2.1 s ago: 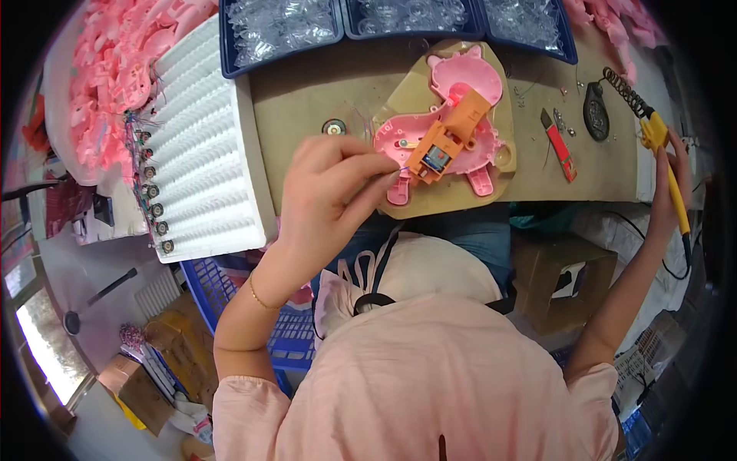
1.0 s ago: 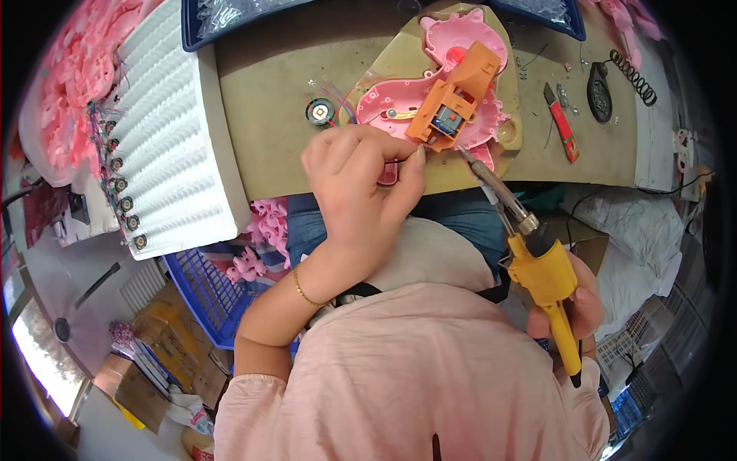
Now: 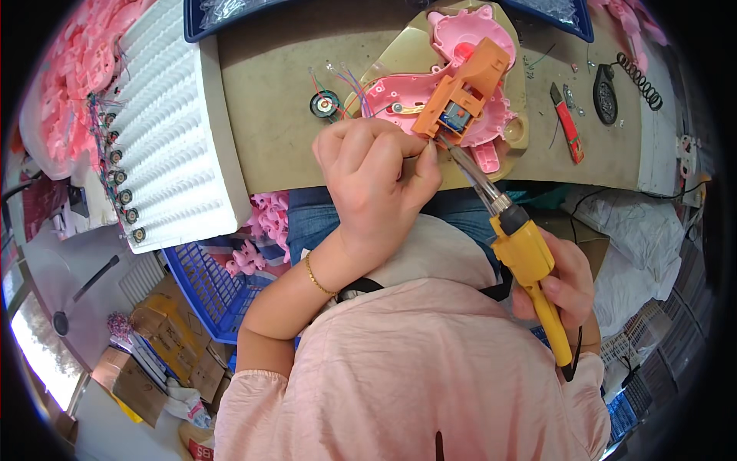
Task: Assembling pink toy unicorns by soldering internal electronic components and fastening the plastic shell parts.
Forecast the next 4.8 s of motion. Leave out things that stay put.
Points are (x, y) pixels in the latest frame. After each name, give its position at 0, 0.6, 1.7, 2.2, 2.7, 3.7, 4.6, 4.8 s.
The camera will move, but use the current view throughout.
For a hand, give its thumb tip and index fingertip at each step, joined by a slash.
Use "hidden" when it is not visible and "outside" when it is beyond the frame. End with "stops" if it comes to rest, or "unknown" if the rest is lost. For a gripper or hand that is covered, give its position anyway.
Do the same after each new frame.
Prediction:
yellow soldering iron: (523, 250) (532, 257) (544, 239) (560, 240) (580, 221) (558, 249) (534, 256) (547, 252)
small round speaker with wires: (325, 104) (325, 104) (325, 104) (325, 104) (332, 114) (392, 176) (395, 175) (396, 172)
left hand: (424, 152)/(417, 154) (425, 151)/(416, 155) (424, 144)/(424, 135) (424, 148)/(424, 135) (356, 129)/(340, 102) (426, 159)/(423, 150) (426, 159)/(426, 144) (426, 157)/(425, 141)
right hand: (513, 296)/(533, 245) (516, 297)/(540, 235) (525, 293)/(582, 263) (543, 304)/(593, 256) (574, 302)/(619, 241) (539, 312)/(601, 262) (507, 309)/(542, 276) (522, 307)/(565, 265)

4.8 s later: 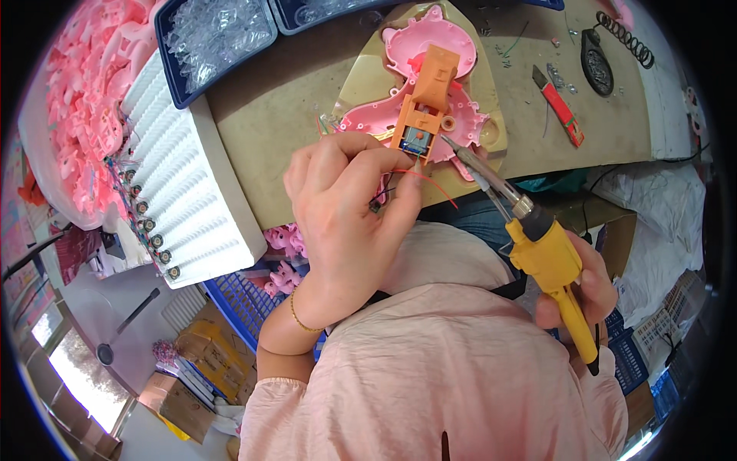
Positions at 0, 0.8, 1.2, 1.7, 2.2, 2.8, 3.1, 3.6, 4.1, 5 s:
yellow soldering iron: (545, 254) (623, 179) (595, 196) (557, 232) (532, 245) (583, 227) (688, 144) (667, 97) stops
orange plastic motor module: (425, 104) (405, 129) (397, 114) (396, 108) (392, 109) (406, 98) (389, 132) (389, 132) (338, 13) hidden
small round speaker with wires: (379, 198) hidden hidden hidden hidden hidden (317, 194) (292, 165) (263, 131) (316, 92)
left hand: (405, 178)/(400, 166) (385, 105)/(374, 101) (412, 159)/(406, 148) (422, 153)/(408, 157) (421, 155)/(406, 160) (424, 159)/(411, 157) (297, 136)/(291, 115) (337, 180)/(338, 154) (222, 95)/(238, 76) (359, 172)/(350, 169)
right hand: (527, 310)/(564, 266) (631, 215)/(647, 186) (604, 277)/(627, 203) (542, 300)/(600, 252) (522, 293)/(537, 240) (556, 292)/(609, 251) unknown

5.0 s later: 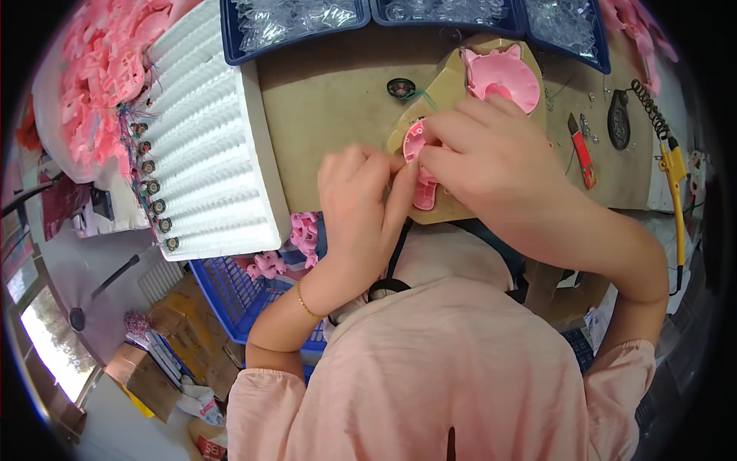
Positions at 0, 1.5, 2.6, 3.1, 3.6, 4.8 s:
orange plastic motor module: hidden (480, 174) (468, 205) (468, 205) (468, 205) (475, 167)
left hand: (409, 173)/(401, 168) (393, 182)/(396, 147) (445, 121)/(443, 99) (455, 118)/(448, 102) (460, 119)/(456, 103) (395, 113)/(399, 100)
right hand: (449, 182)/(444, 167) (466, 140)/(461, 102) (511, 148)/(506, 132) (501, 156)/(494, 141) (475, 151)/(470, 137) (497, 190)/(484, 131)

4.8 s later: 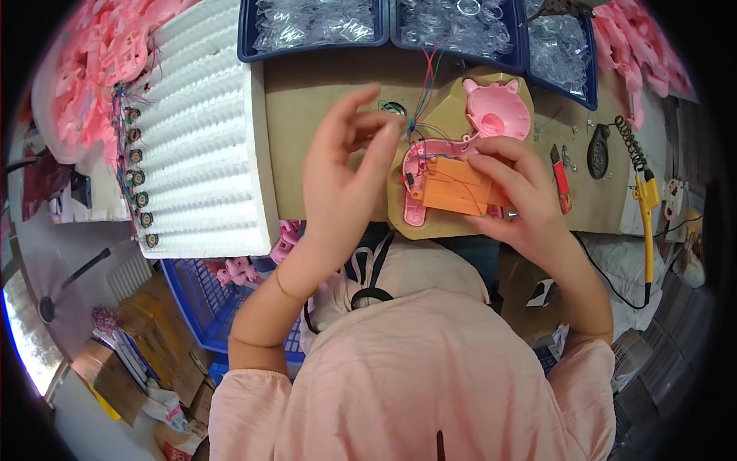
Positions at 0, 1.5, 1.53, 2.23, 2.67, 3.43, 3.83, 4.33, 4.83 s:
orange plastic motor module: (463, 188) (471, 176) (471, 175) (476, 168) (477, 173) (459, 174) stops
small round speaker with wires: (393, 112) (393, 112) (393, 112) (393, 112) (393, 112) (428, 99) (459, 111) (496, 127) (497, 122)
left hand: (398, 132)/(402, 120) (452, 201)/(476, 165) (452, 200)/(476, 163) (455, 199)/(472, 162) (458, 199)/(468, 166) (450, 151)/(439, 143) (453, 150)/(428, 145) (425, 144)/(419, 131) (429, 140)/(427, 129)
right hand: (481, 211)/(476, 156) (496, 202)/(505, 155) (495, 202)/(504, 155) (495, 182)/(513, 168) (507, 195)/(508, 156) (496, 109)/(479, 89) (498, 126)/(501, 117) (504, 141)/(499, 125) (500, 130)/(506, 119)

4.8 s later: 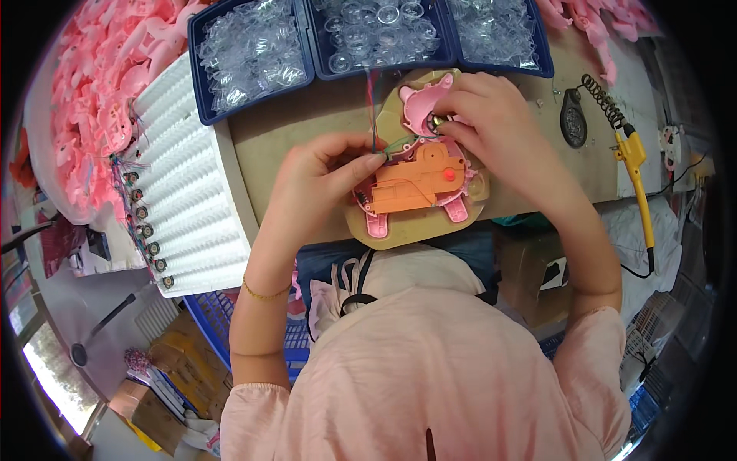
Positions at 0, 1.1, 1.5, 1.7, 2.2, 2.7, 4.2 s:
orange plastic motor module: (417, 181) (417, 181) (417, 181) (402, 194) (423, 175) (428, 164) (415, 175)
left hand: (375, 157)/(375, 146) (379, 157)/(379, 149) (381, 158)/(379, 154) (389, 179)/(387, 163) (404, 215)/(403, 179) (441, 211)/(449, 193) (418, 233)/(431, 206)
right hand: (447, 128)/(450, 116) (456, 144)/(444, 123) (445, 198)/(418, 176) (431, 208)/(414, 182) (476, 234)/(464, 209) (486, 192)/(486, 187) (471, 184)/(471, 173)

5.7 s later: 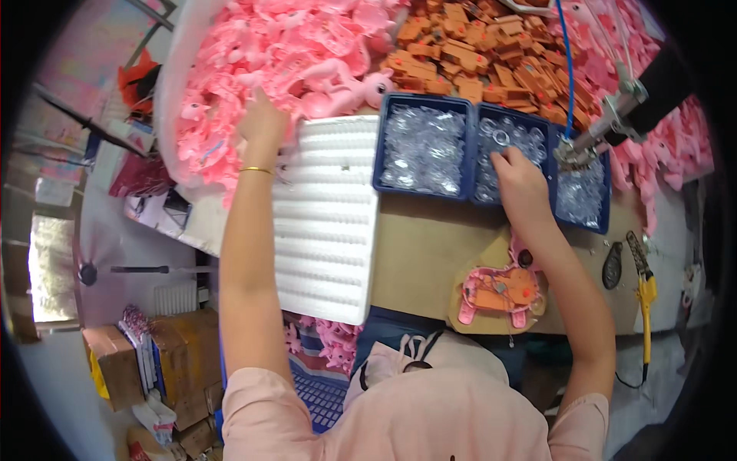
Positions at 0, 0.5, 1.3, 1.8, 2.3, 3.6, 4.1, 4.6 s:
pink unicorn shell half: hidden hidden (489, 279) (449, 248) (493, 271) (541, 297) (526, 276) (533, 269)
clear plastic dome: hidden (562, 285) (544, 292) (533, 297) hidden hidden hidden hidden
left hand: (287, 107)/(259, 97) (207, 108)/(195, 97) (457, 294)/(456, 266) (432, 272)/(436, 253) (487, 299)/(480, 278) (491, 298)/(521, 276) (480, 293)/(489, 271) (479, 314)/(497, 294)
right hand: (504, 171)/(497, 157) (556, 293)/(558, 275) (547, 269)/(544, 231) (507, 335)/(502, 328) (508, 308)/(512, 298) (573, 267)/(571, 247) (530, 299)/(518, 266) (531, 284)/(518, 269)

